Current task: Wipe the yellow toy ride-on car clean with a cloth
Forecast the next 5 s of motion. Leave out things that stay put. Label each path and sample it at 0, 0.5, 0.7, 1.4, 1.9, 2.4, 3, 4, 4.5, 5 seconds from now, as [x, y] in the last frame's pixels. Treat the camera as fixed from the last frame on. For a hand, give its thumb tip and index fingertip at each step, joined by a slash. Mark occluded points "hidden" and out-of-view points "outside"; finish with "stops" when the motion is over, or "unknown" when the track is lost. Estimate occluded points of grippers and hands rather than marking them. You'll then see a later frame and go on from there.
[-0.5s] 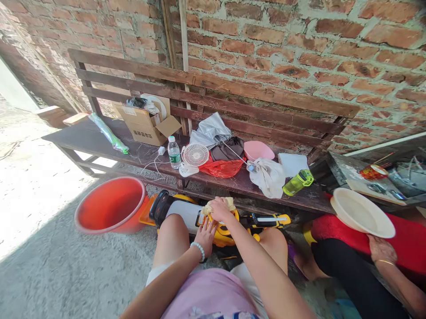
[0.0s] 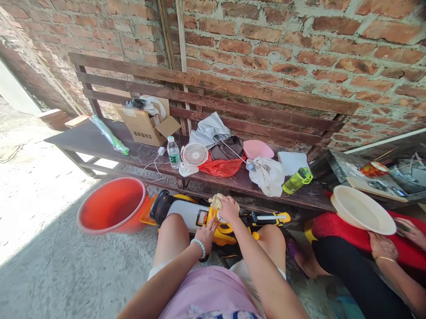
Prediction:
pale yellow cloth: [217, 203] [232, 236] [224, 243] [226, 246] [236, 231] [224, 219] [210, 205] [237, 216] [232, 233] [225, 224]
right hand: [220, 208]/[217, 201] [232, 222]/[227, 226] [226, 229]/[220, 231] [226, 228]/[223, 228] [233, 218]/[234, 219] unknown

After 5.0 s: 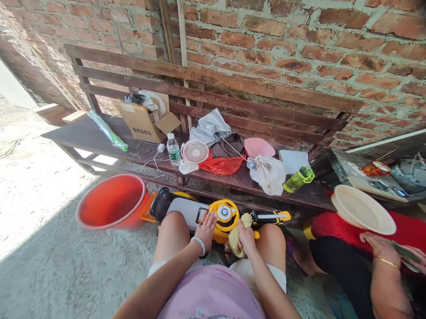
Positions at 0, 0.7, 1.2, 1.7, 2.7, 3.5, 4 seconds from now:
pale yellow cloth: [225, 222] [217, 209] [232, 208] [233, 226] [236, 222] [225, 208] [223, 205]
left hand: [209, 239]/[216, 217] [208, 243]/[213, 227] [204, 243]/[217, 218] [205, 242]/[216, 218] [209, 225]/[215, 212] [217, 244]/[221, 223] [215, 246]/[221, 223]

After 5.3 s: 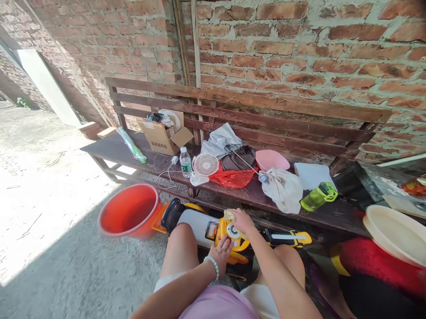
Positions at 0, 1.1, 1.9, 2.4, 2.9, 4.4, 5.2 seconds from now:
pale yellow cloth: [230, 216] [243, 229] [245, 238] [237, 254] [243, 254] [239, 243] [236, 236]
left hand: [227, 268]/[233, 241] [224, 259]/[229, 233] [223, 261]/[230, 233] [228, 254]/[230, 233] [221, 263]/[229, 233] stops
right hand: [232, 220]/[228, 210] [241, 223]/[238, 212] [243, 225]/[246, 219] [236, 240]/[235, 242] [241, 238]/[240, 236] [241, 238]/[240, 233] [236, 234]/[234, 225]

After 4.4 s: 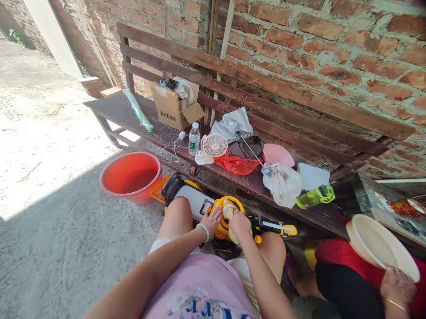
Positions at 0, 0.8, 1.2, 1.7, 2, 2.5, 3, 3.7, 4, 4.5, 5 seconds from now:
pale yellow cloth: [232, 222] [230, 217] [229, 222] [235, 222] [225, 215] [231, 210] [241, 220] [230, 213] [241, 217] [231, 213] [238, 226]
right hand: [234, 218]/[234, 214] [231, 215]/[230, 207] [231, 223]/[226, 215] [238, 222]/[233, 212] [229, 215]/[224, 207] [232, 203]/[228, 200] [239, 210]/[240, 208] [232, 203]/[230, 201] [238, 204]/[237, 205] [228, 204]/[228, 201] [235, 212]/[238, 212]

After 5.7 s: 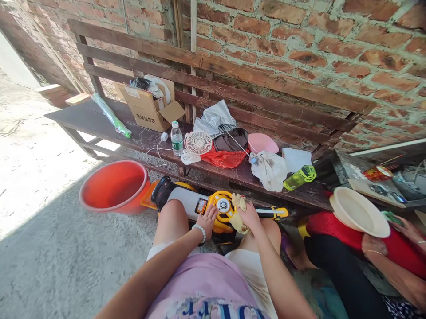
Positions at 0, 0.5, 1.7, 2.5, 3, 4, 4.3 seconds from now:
pale yellow cloth: [238, 215] [231, 228] [227, 221] [225, 229] [221, 210] [215, 207] [215, 200]
left hand: [211, 232]/[218, 209] [210, 231]/[218, 209] [209, 230]/[218, 211] [209, 230]/[218, 211] [214, 234]/[220, 218] stops
right hand: [238, 209]/[236, 205] [231, 225]/[230, 220] [228, 225]/[229, 219] [224, 224]/[224, 220] [225, 217]/[220, 206] [210, 210]/[206, 207] [216, 199]/[215, 194]

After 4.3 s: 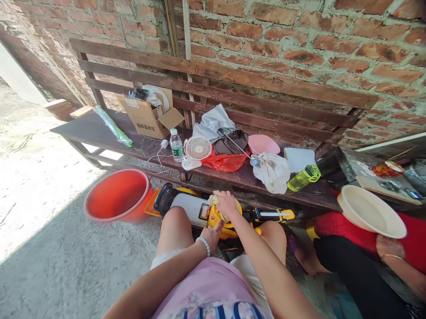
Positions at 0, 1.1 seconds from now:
pale yellow cloth: [217, 205] [215, 221]
left hand: [213, 244]/[224, 223] [209, 235]/[215, 216]
right hand: [218, 204]/[217, 199] [219, 231]/[218, 214]

